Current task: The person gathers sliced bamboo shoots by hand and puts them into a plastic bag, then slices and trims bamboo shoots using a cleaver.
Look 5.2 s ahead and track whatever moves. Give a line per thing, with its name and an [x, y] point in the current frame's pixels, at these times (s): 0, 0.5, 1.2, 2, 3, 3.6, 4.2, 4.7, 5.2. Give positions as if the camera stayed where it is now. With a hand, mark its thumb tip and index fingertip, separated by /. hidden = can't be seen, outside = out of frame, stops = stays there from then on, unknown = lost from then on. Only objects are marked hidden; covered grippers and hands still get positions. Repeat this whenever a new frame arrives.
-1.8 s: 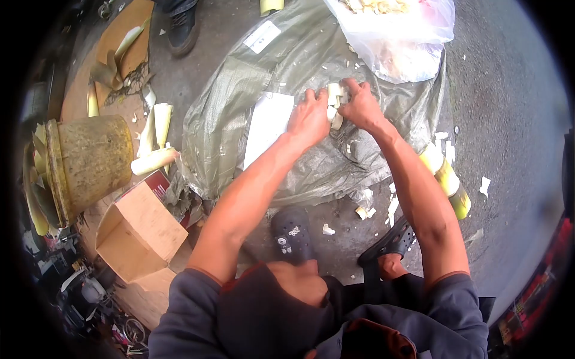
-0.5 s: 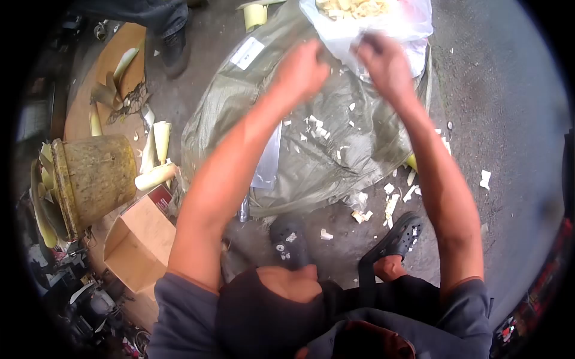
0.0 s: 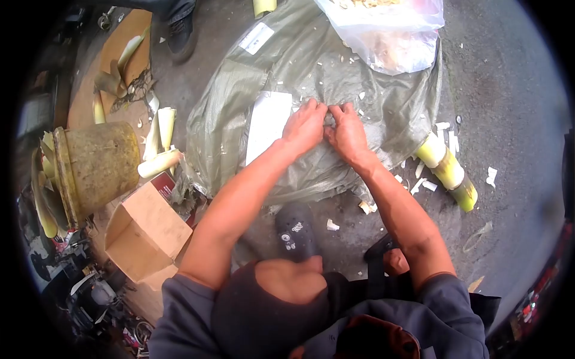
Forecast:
large peeled yellow-green bamboo shoot: [448, 171] [448, 171] [448, 171] [449, 165] [511, 198] [329, 155] [329, 145] [332, 151] [332, 151]
small bunch of bamboo scraps: [329, 120] [334, 128] [379, 99] hidden hidden hidden hidden hidden hidden
unpeeled green-brown bamboo shoot: hidden hidden hidden hidden hidden [210, 296] [210, 297] [216, 289] [216, 279]
left hand: [318, 126]/[321, 113] [325, 136]/[329, 124] [366, 105]/[376, 80] [286, 120]/[283, 103] [271, 170]/[255, 150] [259, 187]/[245, 171] [228, 289]/[206, 285] [227, 289]/[203, 282] [283, 286]/[251, 284]
right hand: [328, 129]/[329, 110] [332, 131]/[334, 125] [382, 73]/[371, 72] [434, 175]/[444, 138] [500, 216]/[505, 163] [314, 146]/[323, 125] [321, 105]/[337, 103] [324, 75]/[338, 62] [143, 294]/[89, 234]

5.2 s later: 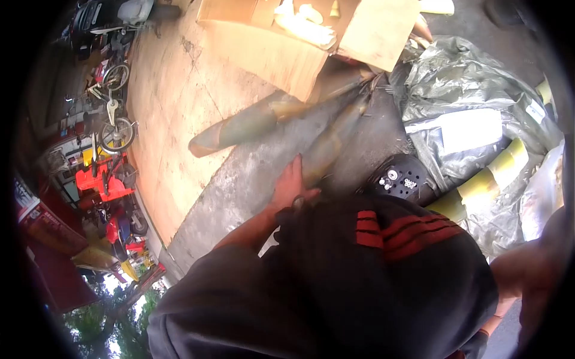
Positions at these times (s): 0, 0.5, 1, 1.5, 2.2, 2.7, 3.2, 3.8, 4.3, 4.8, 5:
clear plastic bag of bamboo slices: [544, 193] [544, 193] [544, 193] [544, 193] [544, 193] [544, 193] [544, 193] hidden hidden [560, 193] [560, 193]
unpeeled dark brown bamboo shoot: [319, 162] [303, 135] [297, 134] [388, 158] stops
left hand: [318, 192]/[297, 156] [301, 151]/[294, 118] [301, 150]/[292, 120] [350, 177]/[348, 164] [400, 182]/[387, 178] stops

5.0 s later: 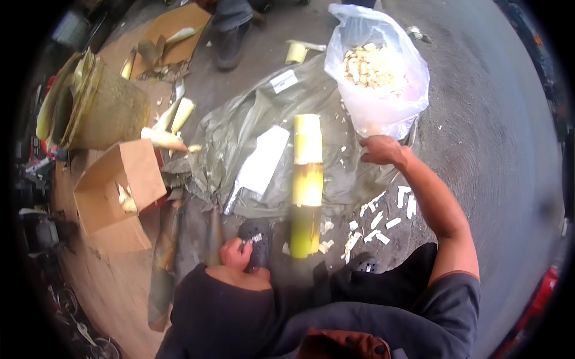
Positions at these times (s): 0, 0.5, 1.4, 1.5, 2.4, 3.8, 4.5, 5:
left hand: [249, 242]/[240, 250] [249, 241]/[240, 249] [250, 242]/[241, 249] [250, 242]/[241, 249] [248, 242]/[239, 249] [441, 261]/[430, 202] [268, 189]/[259, 163] [260, 232]/[255, 230]
right hand: [364, 160]/[363, 146] [375, 148]/[376, 135] [376, 148]/[378, 136] [376, 147]/[378, 136] [379, 148]/[379, 141] [370, 135]/[372, 133] [364, 151]/[366, 145] [367, 147]/[368, 139]

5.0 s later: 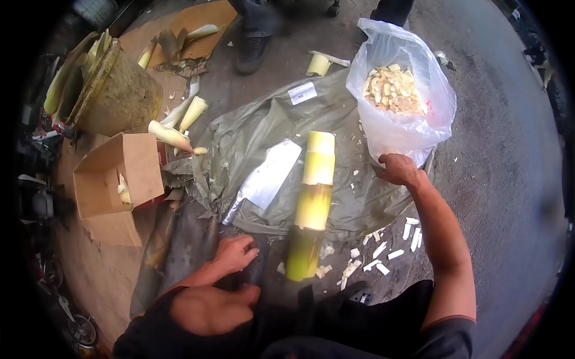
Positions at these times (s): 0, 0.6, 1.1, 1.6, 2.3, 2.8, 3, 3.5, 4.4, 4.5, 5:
large peeled yellow-green bamboo shoot: [313, 206] [313, 206] [313, 206] [313, 206] [313, 206] [317, 208] [331, 223] [359, 177] [353, 181] stops
steel cleaver: [269, 177] [269, 177] [269, 177] [269, 177] [269, 177] [269, 177] [269, 177] [272, 174] [319, 180] [322, 181] [329, 194]
left hand: [256, 248]/[252, 245] [259, 245]/[251, 245] [289, 283]/[297, 264] [288, 279]/[296, 265] [286, 280]/[295, 264] [281, 277]/[289, 262] [263, 267]/[264, 244] [244, 207]/[242, 190] [291, 226]/[289, 207] [292, 228]/[291, 209] [303, 236]/[304, 217]
right hand: [380, 173]/[382, 165] [373, 176]/[375, 167] [372, 180]/[373, 170] [359, 176]/[347, 161] [312, 223]/[294, 218] [313, 225]/[302, 219] [332, 237]/[322, 216] [348, 190]/[366, 166] [371, 211]/[380, 179] [375, 213]/[383, 185] [378, 213]/[386, 193]

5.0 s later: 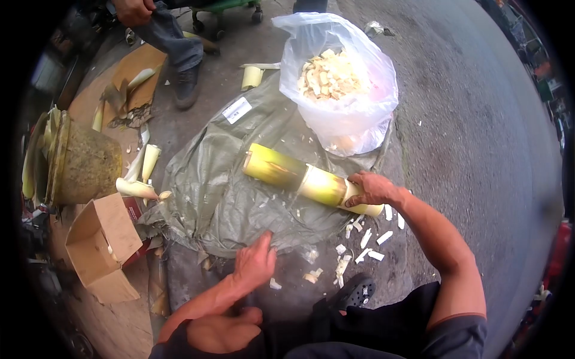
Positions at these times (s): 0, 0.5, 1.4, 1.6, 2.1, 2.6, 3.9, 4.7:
large peeled yellow-green bamboo shoot: [314, 182] [315, 183] [300, 180] [306, 191] [312, 210] [303, 207] [302, 209] [296, 208]
steel cleaver: [289, 203] [306, 206] [238, 192] [234, 198] [261, 208] [260, 198] [273, 165] [265, 179]
left hand: [275, 251]/[270, 233] [289, 254]/[286, 235] [230, 245]/[226, 234] [220, 247]/[217, 235] [231, 249]/[230, 234] [230, 236]/[231, 223] [245, 202]/[246, 195] [239, 223]/[240, 217]
right hand: [348, 206]/[351, 182] [351, 206]/[353, 183] [286, 193]/[281, 146] [292, 204]/[285, 163] [289, 207]/[293, 178] [278, 203]/[281, 181] [269, 210]/[280, 178] [269, 213]/[277, 179]

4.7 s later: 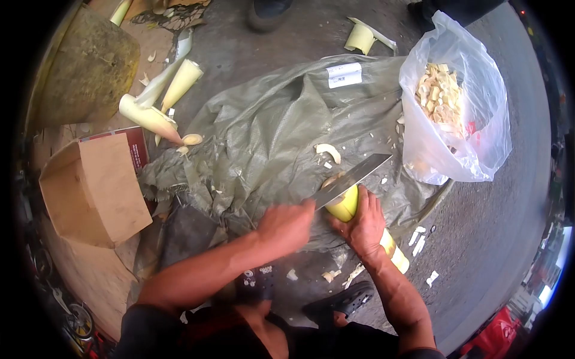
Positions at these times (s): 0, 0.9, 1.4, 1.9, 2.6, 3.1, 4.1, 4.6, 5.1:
large peeled yellow-green bamboo shoot: [365, 223] [369, 228] [364, 235] [362, 234] [363, 235] [368, 230] [367, 230] [364, 230] [362, 233]
steel cleaver: [349, 180] [346, 207] [349, 179] [341, 211] [355, 179] [306, 220] [320, 212] [319, 224] [346, 204]
left hand: [299, 221]/[300, 212] [284, 249]/[287, 234] [305, 213]/[306, 205] [283, 250]/[282, 242] [309, 214]/[310, 205] [278, 248]/[278, 239] [277, 252]/[276, 244] [265, 261]/[265, 253] [296, 244]/[296, 236]
right hand: [333, 216]/[360, 185] [343, 226]/[371, 194] [337, 234]/[363, 202] [335, 233]/[362, 204] [336, 233]/[366, 199] [354, 221]/[367, 197] [349, 212]/[364, 197] [347, 212]/[362, 194] [342, 214]/[359, 200]

